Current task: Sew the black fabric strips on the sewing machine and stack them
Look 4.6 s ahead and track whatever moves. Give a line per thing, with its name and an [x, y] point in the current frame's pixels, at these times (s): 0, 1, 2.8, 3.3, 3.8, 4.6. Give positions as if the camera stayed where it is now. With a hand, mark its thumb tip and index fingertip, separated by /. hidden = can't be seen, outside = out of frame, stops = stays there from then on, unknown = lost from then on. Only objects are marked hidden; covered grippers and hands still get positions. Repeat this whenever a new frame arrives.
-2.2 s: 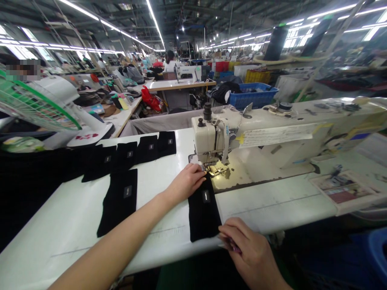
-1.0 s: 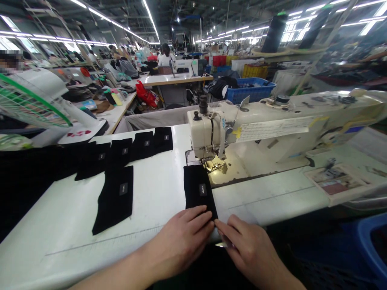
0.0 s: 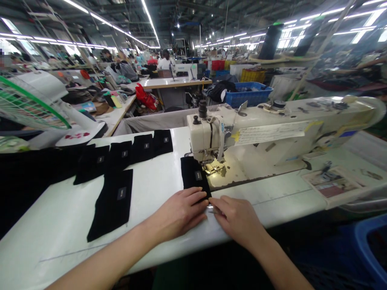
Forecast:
black fabric strip with label: [195, 179] [190, 164] [188, 156] [118, 197] stops
black fabric strip with label: hidden hidden hidden hidden [282, 211] [211, 225]
purple thread snips: [212, 209] [206, 190] hidden hidden [359, 241] [263, 225]
left hand: [205, 215]/[210, 205] [200, 189]/[205, 183] [185, 157]/[180, 146] [132, 173]/[130, 160] [217, 228]/[224, 239] [196, 213]/[209, 214]
right hand: [218, 210]/[210, 205] [214, 193]/[206, 185] unknown

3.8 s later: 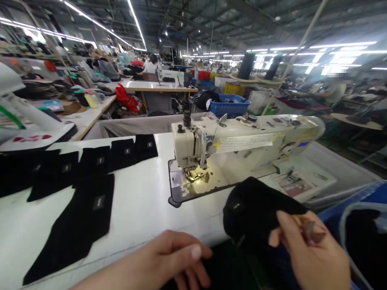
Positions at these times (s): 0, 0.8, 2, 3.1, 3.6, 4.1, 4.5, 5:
black fabric strip with label: [257, 213] [194, 234] [183, 234] [183, 223] [182, 218] [183, 218] [182, 215] [181, 206]
purple thread snips: [311, 233] [241, 228] [224, 245] [214, 264] [210, 257] [207, 255] [205, 246] [208, 261]
left hand: [200, 236]/[206, 247] [179, 222]/[192, 222] [183, 198]/[187, 192] [185, 188]/[187, 186] [185, 184]/[188, 183] [184, 184]/[189, 183] [183, 183]/[188, 181] [189, 252]/[200, 238]
right hand: [272, 222]/[263, 214] [229, 223]/[217, 219] [204, 245]/[201, 247] [217, 248]/[199, 241] [211, 243]/[200, 241] [210, 240]/[199, 242] [209, 237]/[199, 242] [218, 251]/[199, 237]

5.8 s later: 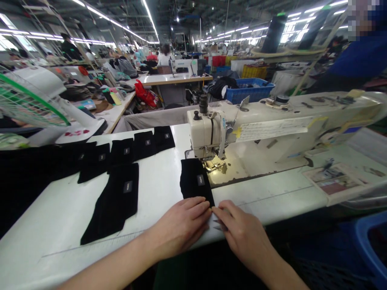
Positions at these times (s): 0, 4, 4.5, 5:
black fabric strip with label: [196, 185] [145, 193] [143, 194] [129, 197]
left hand: [209, 225]/[215, 214] [140, 229]/[155, 213] [139, 236]/[151, 216] unknown

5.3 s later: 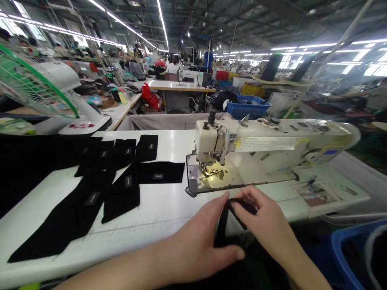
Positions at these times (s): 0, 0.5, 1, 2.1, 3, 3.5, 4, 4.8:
black fabric strip with label: [233, 222] [215, 205] [229, 223] [198, 207] [198, 206] [198, 205] [199, 203] [197, 191]
purple thread snips: hidden [261, 207] [267, 233] [224, 238] [222, 238] [220, 236] [220, 240] [219, 233]
left hand: [230, 246]/[227, 194] [200, 178]/[194, 183] [233, 230]/[239, 224] [200, 173]/[201, 174] [200, 175]/[203, 173] [200, 175]/[204, 174] [200, 184]/[204, 183] [208, 226]/[213, 217]
right hand: [238, 201]/[240, 204] [242, 207]/[242, 211] [244, 218]/[240, 202] [213, 229]/[210, 225] [225, 233]/[212, 224] [224, 232]/[211, 224] [227, 234]/[213, 224] [224, 228]/[211, 218]

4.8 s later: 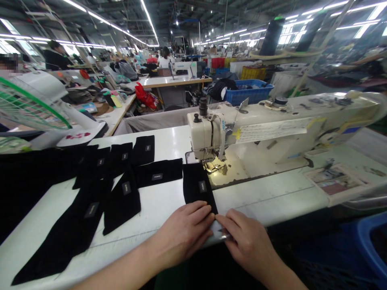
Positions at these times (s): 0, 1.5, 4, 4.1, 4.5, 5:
black fabric strip with label: [198, 192] [192, 164] [160, 170] [154, 169] [150, 173] [150, 173]
black fabric strip with label: hidden hidden hidden [286, 233] [218, 228] [221, 240]
purple thread snips: [226, 234] hidden hidden hidden [263, 260] [273, 206]
left hand: [212, 230]/[217, 218] [205, 187]/[207, 181] [160, 192]/[161, 192] [160, 194]/[157, 191] [216, 209]/[218, 220] [213, 229]/[214, 233]

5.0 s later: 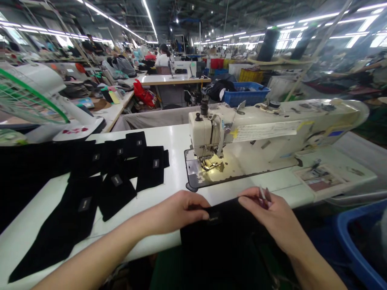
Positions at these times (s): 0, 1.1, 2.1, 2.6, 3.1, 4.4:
black fabric strip with label: [218, 228] [200, 203] [199, 199] [199, 199] [199, 196] [195, 181]
purple thread snips: [264, 198] hidden [225, 229] hidden hidden [217, 217]
left hand: [210, 218]/[211, 222] [200, 172]/[203, 170] [200, 170]/[202, 170] [199, 170]/[201, 169] [195, 172]/[200, 170] [206, 216]/[213, 207]
right hand: [241, 197]/[240, 203] [227, 225]/[216, 220] [222, 219]/[214, 216] [226, 219]/[213, 217] [228, 223]/[213, 216] [223, 213]/[209, 204]

